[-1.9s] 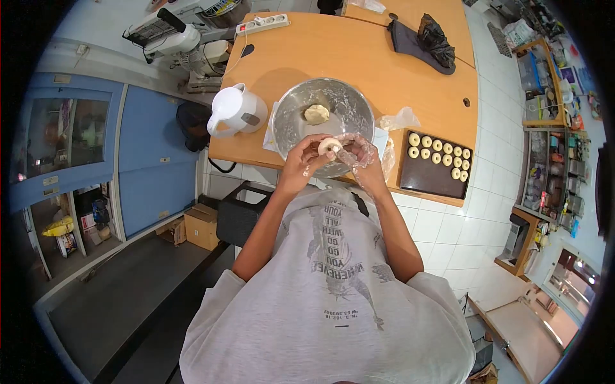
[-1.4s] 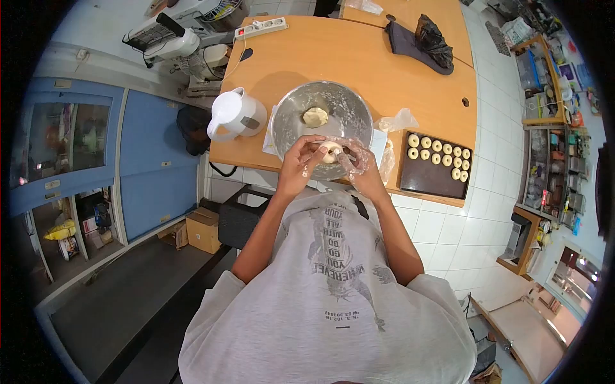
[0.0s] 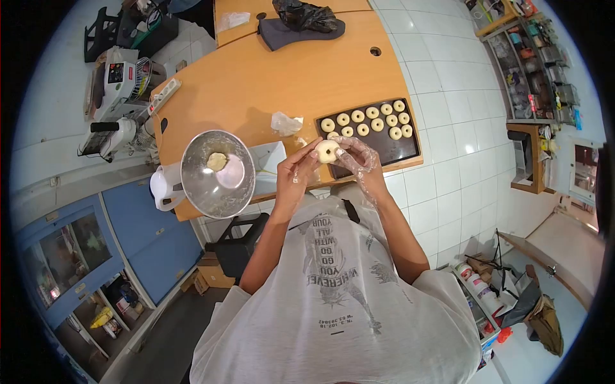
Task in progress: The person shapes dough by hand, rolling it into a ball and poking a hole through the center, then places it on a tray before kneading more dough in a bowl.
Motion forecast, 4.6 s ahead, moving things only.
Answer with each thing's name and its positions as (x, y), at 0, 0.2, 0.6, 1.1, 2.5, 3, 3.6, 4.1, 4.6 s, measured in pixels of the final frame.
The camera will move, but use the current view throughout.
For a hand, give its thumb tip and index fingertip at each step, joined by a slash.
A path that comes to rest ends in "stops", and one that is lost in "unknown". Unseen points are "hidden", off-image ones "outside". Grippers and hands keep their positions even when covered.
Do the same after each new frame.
ring-shaped piece of dough: (328, 151) (327, 148) (341, 161) (381, 154) (382, 138) stops
left hand: (315, 152)/(318, 139) (306, 147)/(315, 137) (327, 162)/(332, 152) (378, 156)/(378, 147) (374, 149)/(367, 142) (327, 189)/(327, 184) (244, 261)/(246, 254) (191, 230)/(195, 222) (190, 179)/(178, 163)
right hand: (338, 150)/(334, 138) (338, 145)/(333, 136) (347, 162)/(347, 152) (394, 153)/(391, 145) (394, 139)/(393, 129) (374, 153)/(369, 147) (227, 200)/(225, 194) (212, 175)/(207, 157) (209, 168)/(212, 162)

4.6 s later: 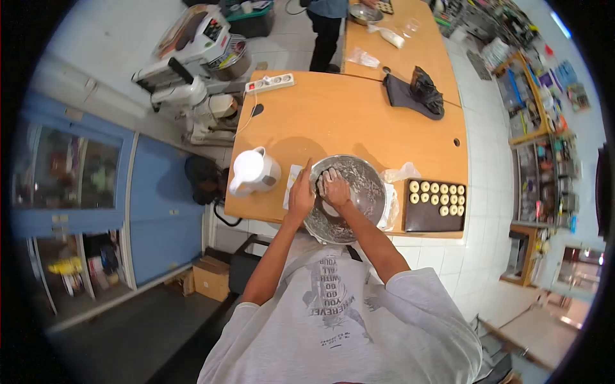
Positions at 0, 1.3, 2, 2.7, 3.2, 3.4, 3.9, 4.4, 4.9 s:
lump of pale dough: (324, 184) (325, 181) (337, 193) (325, 195) (325, 197) (326, 192) (323, 200) (321, 184) (331, 193)
right hand: (320, 179)/(325, 174) (324, 176)/(328, 177) (333, 194)/(337, 185) (326, 196)/(334, 180) (329, 201)/(333, 184) (329, 196)/(332, 178) (326, 194)/(331, 189) (321, 173)/(330, 168) (345, 166)/(330, 176)

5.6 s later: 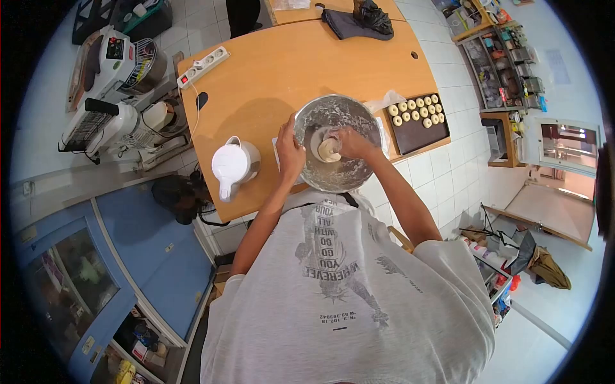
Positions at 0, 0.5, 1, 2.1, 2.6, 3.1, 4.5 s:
lump of pale dough: (329, 151) (327, 144) (329, 149) (321, 151) (332, 152) (326, 148) (313, 145)
right hand: (335, 146)/(327, 135) (333, 143)/(328, 127) (326, 126)/(330, 122) (322, 130)/(323, 125) (336, 158)/(326, 140) (331, 145)/(329, 130) (303, 131)/(314, 121)

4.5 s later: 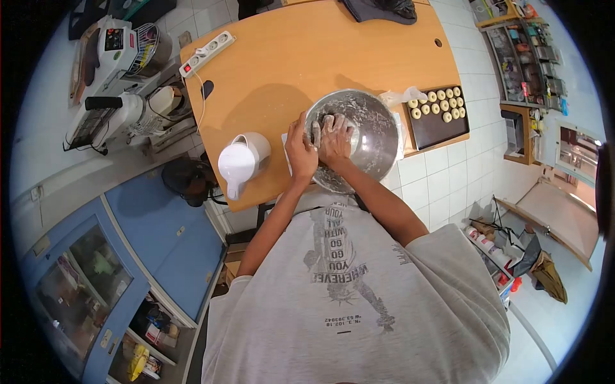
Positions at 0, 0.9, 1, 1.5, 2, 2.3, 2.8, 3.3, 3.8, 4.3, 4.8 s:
lump of pale dough: (325, 141) (342, 152) (341, 149) (340, 143) (341, 152) (331, 148) (333, 148) (341, 155) (333, 146) (341, 152) (342, 158)
right hand: (315, 127)/(327, 115) (341, 161)/(336, 141) (343, 154)/(342, 135) (341, 141)/(344, 124) (342, 130)/(343, 121) (322, 135)/(326, 128) (336, 119)/(336, 112) (343, 159)/(337, 143) (325, 134)/(330, 133) (338, 133)/(341, 129) (348, 162)/(350, 146)

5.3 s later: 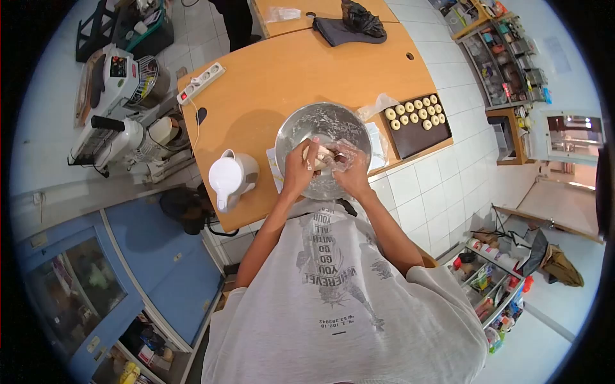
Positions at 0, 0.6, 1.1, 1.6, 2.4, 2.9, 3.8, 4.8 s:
lump of pale dough: (316, 156) (319, 153) (320, 158) (319, 156) (306, 155) (320, 154) (331, 153) (319, 161)
left hand: (319, 139)/(322, 148) (309, 134)/(317, 145) (326, 152)/(323, 150) (321, 152)/(313, 149) (306, 139)/(311, 146) (327, 146)/(324, 145) (339, 144)/(334, 147) (332, 155)/(323, 151)
right hand: (327, 156)/(326, 146) (325, 170)/(330, 146) (335, 160)/(335, 149) (332, 146)/(327, 141) (322, 171)/(326, 148) (337, 170)/(341, 154) (355, 167)/(356, 147) (346, 160)/(340, 150)

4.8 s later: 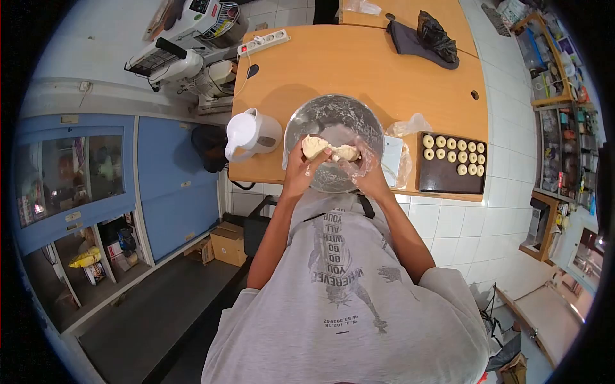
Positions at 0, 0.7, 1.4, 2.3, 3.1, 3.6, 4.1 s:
small ball of pale dough: (346, 153) (360, 161) (345, 149) (329, 158) (330, 160) (331, 163) (325, 163)
left hand: (328, 147)/(323, 140) (329, 141)/(318, 131) (340, 150)/(343, 141) (302, 136)/(329, 128) (302, 122)/(318, 93) (287, 143)/(302, 87) (286, 129)/(285, 87)
right hand: (340, 157)/(341, 146) (356, 167)/(354, 155) (351, 158)/(353, 142) (341, 163)/(339, 150) (323, 151)/(325, 96) (337, 154)/(329, 98) (336, 168)/(320, 120)

